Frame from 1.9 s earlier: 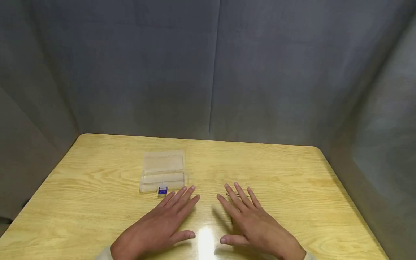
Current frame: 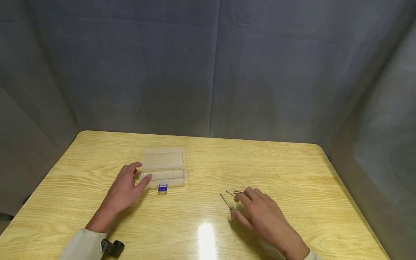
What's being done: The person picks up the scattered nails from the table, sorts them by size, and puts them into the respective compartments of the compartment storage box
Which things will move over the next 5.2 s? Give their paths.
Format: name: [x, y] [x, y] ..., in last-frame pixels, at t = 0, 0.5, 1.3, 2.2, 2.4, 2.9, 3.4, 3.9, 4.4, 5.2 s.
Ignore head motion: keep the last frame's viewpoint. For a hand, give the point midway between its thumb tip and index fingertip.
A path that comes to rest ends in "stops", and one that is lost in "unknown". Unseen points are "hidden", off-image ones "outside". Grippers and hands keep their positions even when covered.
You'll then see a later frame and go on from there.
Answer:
long metal nail: [226, 201] [226, 201] [226, 201] [225, 201] [225, 200] [225, 199] [225, 201] [221, 198] [214, 193] [204, 187]
right hand: [234, 201] [236, 200] [231, 198] [229, 199] [228, 199] [232, 198] [232, 200] [228, 198] [219, 190] [209, 183]

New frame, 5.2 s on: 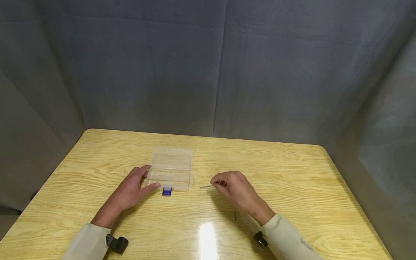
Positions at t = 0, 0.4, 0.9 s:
long metal nail: [207, 186] [204, 183] [194, 176]
right hand: [213, 182] [208, 180] [200, 174]

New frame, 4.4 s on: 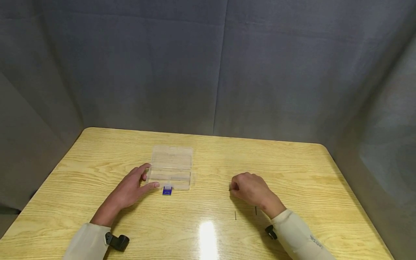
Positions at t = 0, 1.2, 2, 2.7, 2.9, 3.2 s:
long metal nail: [231, 191] [217, 185] [204, 178] [190, 169] [187, 168] [180, 167]
right hand: [232, 189] [221, 184] [206, 174] [193, 168] [190, 167] [184, 166]

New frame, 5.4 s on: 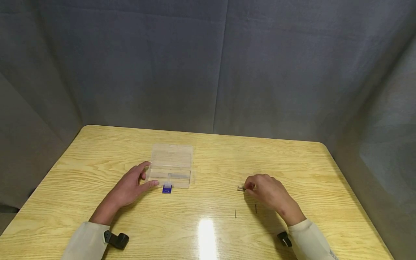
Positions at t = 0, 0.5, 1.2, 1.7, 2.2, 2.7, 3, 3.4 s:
long metal nail: [243, 188] [243, 189] [243, 191] [241, 187] [225, 185] [208, 182] [192, 178] [176, 174]
right hand: [244, 188] [245, 187] [247, 190] [243, 188] [229, 185] [214, 182] [199, 177] [187, 173]

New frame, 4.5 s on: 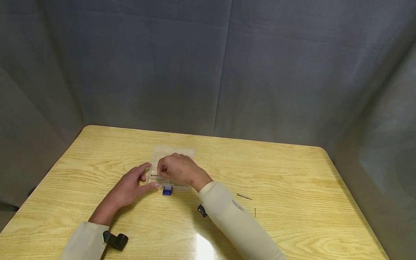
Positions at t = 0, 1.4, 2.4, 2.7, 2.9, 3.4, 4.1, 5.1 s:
long metal nail: [244, 196] [244, 196] [244, 196] [244, 196] [244, 196] [244, 196] [243, 196] [238, 191]
right hand: [164, 173] [210, 174] [236, 188] [241, 191] [243, 193] [246, 195] [246, 195] [240, 189]

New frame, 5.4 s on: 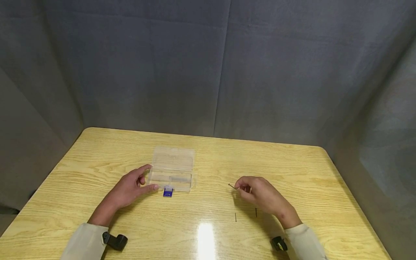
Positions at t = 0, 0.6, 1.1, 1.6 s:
long metal nail: [234, 188] [221, 184] [204, 181] [189, 177]
right hand: [236, 186] [224, 182] [208, 178] [194, 175]

